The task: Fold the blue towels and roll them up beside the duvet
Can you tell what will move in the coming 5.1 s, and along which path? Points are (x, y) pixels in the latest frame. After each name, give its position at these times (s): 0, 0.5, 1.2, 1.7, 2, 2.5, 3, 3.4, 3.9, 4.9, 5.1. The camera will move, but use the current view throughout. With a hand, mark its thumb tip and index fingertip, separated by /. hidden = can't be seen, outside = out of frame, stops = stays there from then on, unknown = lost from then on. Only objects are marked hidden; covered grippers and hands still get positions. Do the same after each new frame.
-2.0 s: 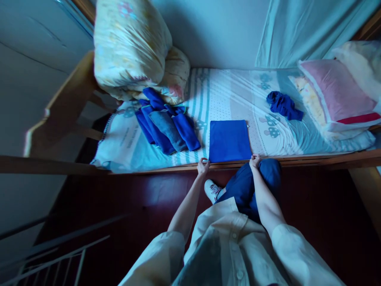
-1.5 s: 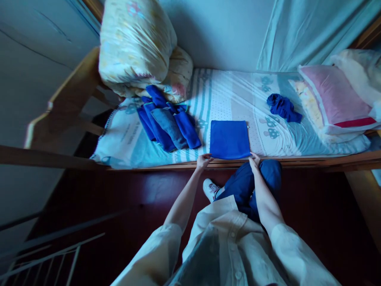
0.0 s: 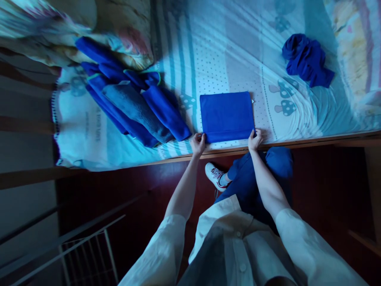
blue towel: (227, 118) (227, 117) (228, 116) (227, 115) (228, 124) (228, 130) (227, 126) stops
left hand: (204, 133)/(203, 135) (204, 132)/(203, 135) (213, 143)/(213, 131) (210, 136)/(212, 131) (209, 146)/(213, 142) (206, 151)/(209, 146) (206, 139)/(204, 141) (207, 139)/(203, 141) (203, 142)/(200, 137) (209, 141)/(211, 134) (209, 143)/(212, 137)
right hand: (253, 129)/(252, 129) (252, 129)/(252, 129) (248, 139)/(244, 130) (249, 133)/(244, 128) (249, 139)/(246, 136) (255, 144)/(250, 140) (250, 133)/(253, 133) (248, 133)/(253, 136) (254, 130)/(253, 128) (248, 136)/(243, 130) (249, 137)/(244, 134)

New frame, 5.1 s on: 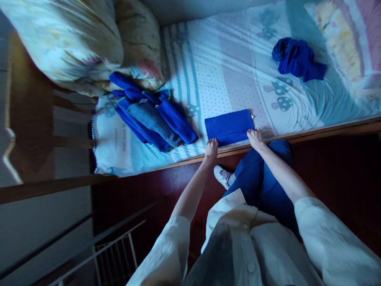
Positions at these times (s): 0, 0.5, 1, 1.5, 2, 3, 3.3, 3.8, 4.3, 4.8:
blue towel: (230, 127) (231, 134) (230, 131) (230, 131) (230, 131) (230, 128) (232, 136) (232, 140) (231, 138) (230, 135)
left hand: (214, 144)/(217, 138) (215, 153)/(219, 144) (211, 147)/(213, 142) (213, 140)/(209, 141) (210, 142)/(207, 139) (214, 141)/(215, 133) (215, 147)/(217, 139) (215, 154)/(218, 144) (211, 145)/(210, 139) (210, 139)/(208, 137)
right hand: (250, 135)/(246, 132) (252, 140)/(249, 140) (252, 134)/(250, 130) (250, 130)/(253, 130) (250, 129)/(253, 125) (246, 132)/(243, 125) (250, 138)/(246, 133) (253, 143)/(249, 142) (250, 136)/(250, 130) (246, 129)/(252, 125)

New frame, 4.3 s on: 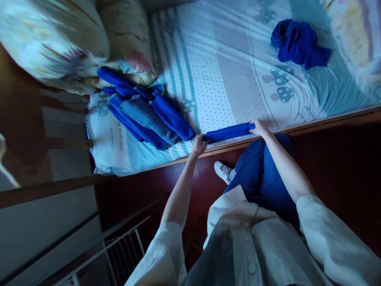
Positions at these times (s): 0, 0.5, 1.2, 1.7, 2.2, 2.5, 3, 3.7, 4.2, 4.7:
blue towel: (229, 133) (228, 130) (229, 130) (217, 115) (194, 102) (184, 107) (186, 116) (188, 120) (178, 119) (178, 119)
left hand: (209, 140)/(208, 135) (208, 134)/(206, 133) (213, 135)/(208, 133) (211, 116)/(207, 108) (199, 122)/(184, 109) (197, 121)/(189, 119) (198, 127)/(193, 125) (197, 128)/(188, 126) (221, 156)/(220, 149) (245, 132)/(248, 126)
right hand: (249, 130)/(249, 124) (245, 123)/(251, 119) (247, 123)/(251, 118) (217, 127)/(215, 103) (164, 107)/(176, 104) (146, 117)/(160, 109) (158, 126)/(166, 120) (163, 130)/(168, 117) (211, 144)/(209, 130) (260, 120)/(260, 115)

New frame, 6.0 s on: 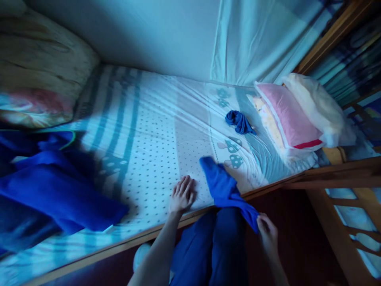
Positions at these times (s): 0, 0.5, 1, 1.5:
blue towel: (226, 191) outside hidden hidden
left hand: (192, 191)/(193, 179) (198, 266)/(204, 246) unknown
right hand: (254, 218)/(251, 218) outside unknown

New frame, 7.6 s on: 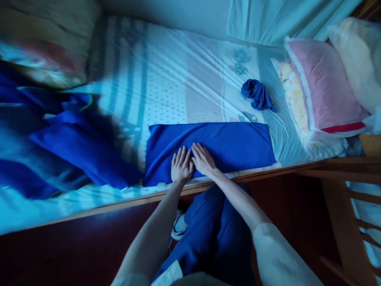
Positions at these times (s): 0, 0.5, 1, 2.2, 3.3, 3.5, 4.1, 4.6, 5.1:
blue towel: (211, 150) (206, 151) (207, 151) (227, 146) (229, 146) (229, 145) (224, 147) (209, 149) (203, 147)
left hand: (192, 160)/(192, 148) (192, 161)/(191, 148) (192, 162)/(191, 147) (178, 161)/(178, 149) (184, 139)/(180, 128) (170, 135)/(164, 125) (170, 157)/(166, 145) (161, 163)/(160, 150) (161, 163)/(158, 148)
right hand: (195, 156)/(190, 144) (216, 155)/(215, 143) (247, 148)/(249, 137) (260, 144)/(262, 137) (260, 145)/(262, 137) (260, 145)/(262, 137) (260, 145)/(262, 137) (262, 145)/(262, 136) (206, 142)/(204, 130)

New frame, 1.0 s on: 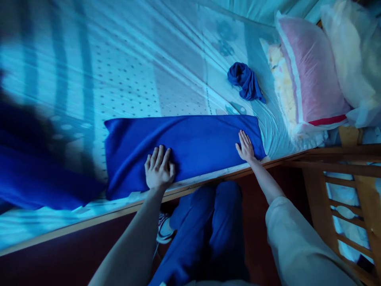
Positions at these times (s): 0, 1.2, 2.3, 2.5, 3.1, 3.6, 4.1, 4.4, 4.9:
blue towel: (190, 149) (214, 142) (217, 142) (217, 141) (211, 144) (193, 147) (186, 145) (187, 146) (183, 146)
left hand: (173, 163)/(170, 146) (154, 164)/(153, 149) (160, 136)/(153, 123) (140, 132)/(130, 118) (142, 160)/(135, 146) (131, 168)/(126, 152) stops
right hand: (236, 143)/(238, 132) (249, 139)/(252, 131) (249, 139)/(251, 131) (250, 139)/(251, 130) (250, 140)/(251, 130) (251, 139)/(252, 129) (189, 139)/(186, 124) (224, 130)/(226, 119) (248, 120)/(253, 114)

